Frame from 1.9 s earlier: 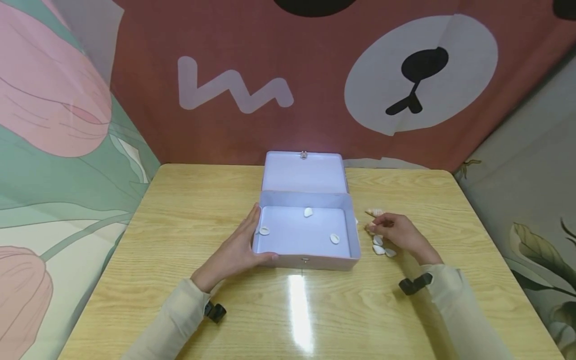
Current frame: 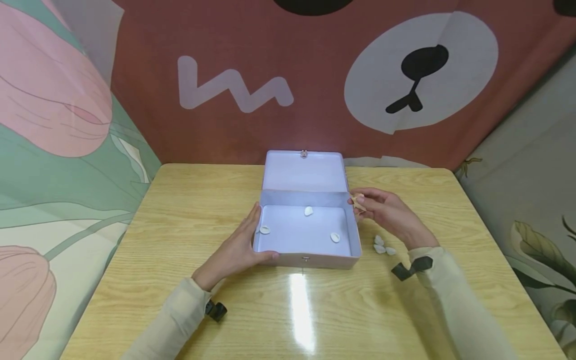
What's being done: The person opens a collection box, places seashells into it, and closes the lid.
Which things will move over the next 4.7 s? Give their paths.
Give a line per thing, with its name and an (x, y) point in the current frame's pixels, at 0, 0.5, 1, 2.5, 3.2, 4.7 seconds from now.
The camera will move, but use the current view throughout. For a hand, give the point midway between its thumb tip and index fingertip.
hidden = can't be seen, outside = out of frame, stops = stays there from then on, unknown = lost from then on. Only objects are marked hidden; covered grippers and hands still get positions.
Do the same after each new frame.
small tan conch shell: (357, 204) (342, 202) (333, 202) (293, 248) stops
right hand: (356, 195) (344, 195) (338, 197) (363, 191) (384, 209) (378, 240)

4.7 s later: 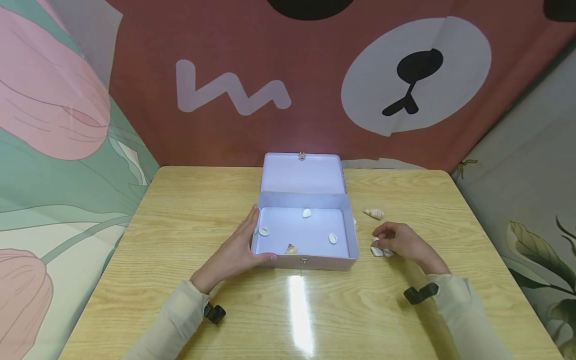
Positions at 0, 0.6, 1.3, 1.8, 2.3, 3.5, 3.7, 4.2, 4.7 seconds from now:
small white seashell: (376, 241) (377, 242) (384, 222) (374, 209) (350, 203) (305, 250) stops
right hand: (376, 241) (379, 240) (385, 217) (376, 206) (351, 199) (359, 196) (368, 200) (380, 220) (380, 242)

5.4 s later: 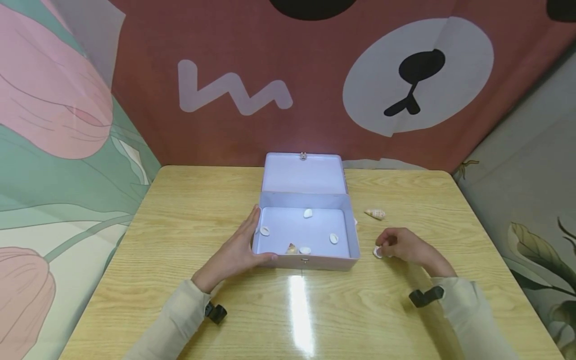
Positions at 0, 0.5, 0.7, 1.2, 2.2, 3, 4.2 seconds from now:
small white seashell: (378, 252) (377, 252) (377, 248) (386, 225) (366, 212) (339, 217) (323, 239)
right hand: (380, 250) (381, 249) (384, 246) (389, 224) (369, 208) (348, 212) (381, 197)

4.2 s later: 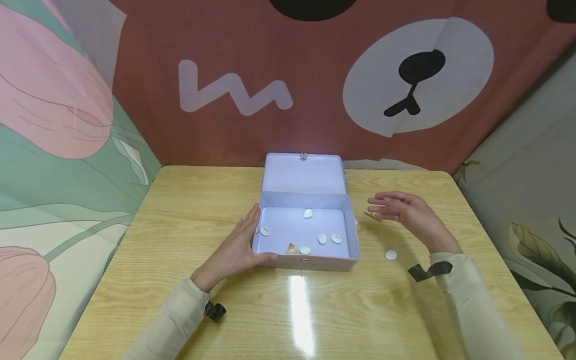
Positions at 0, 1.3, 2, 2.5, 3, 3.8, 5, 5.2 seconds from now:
long cream spiral shell: (372, 215) (375, 214) (376, 213) (384, 207) (378, 196) (351, 200) (324, 235) (324, 235)
right hand: (381, 197) (384, 207) (379, 214) (387, 207) (383, 196) (357, 197) (387, 217) (391, 224)

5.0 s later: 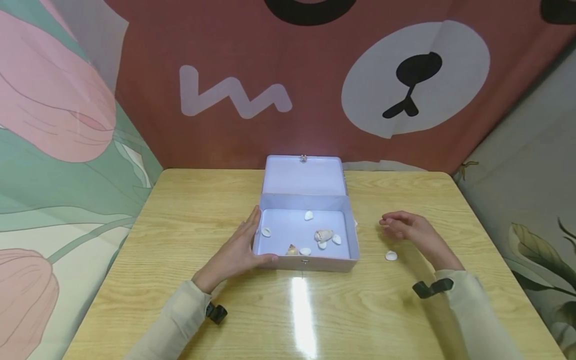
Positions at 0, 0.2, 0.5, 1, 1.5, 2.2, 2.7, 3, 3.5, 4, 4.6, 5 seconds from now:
small white seashell: (391, 255) (391, 255) (391, 255) (390, 255) (390, 253) (392, 249) (394, 236) (392, 226) (374, 214) (357, 207) (337, 208) (329, 211)
right hand: (387, 218) (390, 225) (392, 239) (389, 249) (390, 251) (393, 247) (395, 234) (394, 224) (377, 210) (360, 203) (340, 204) (332, 206)

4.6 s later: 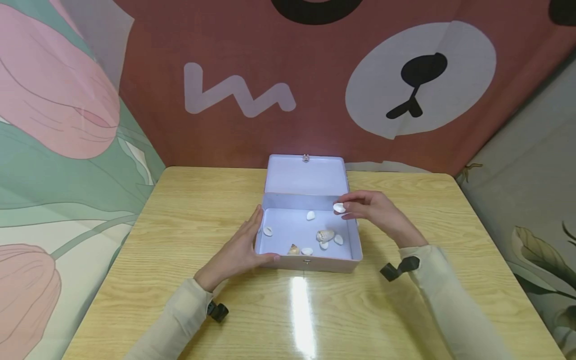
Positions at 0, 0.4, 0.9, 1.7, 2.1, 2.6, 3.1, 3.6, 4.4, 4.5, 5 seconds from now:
small white seashell: (339, 208) (332, 211) (334, 216) (339, 224) stops
small white seashell: (359, 224) (359, 224) (359, 224) (359, 224) (359, 224) (359, 224) (359, 224) (360, 224) (369, 220) (371, 216) (363, 204)
right hand: (343, 204) (334, 206) (338, 203) (367, 197) (368, 202) (364, 213) (355, 224) (357, 229) (369, 220) (370, 216) (367, 201)

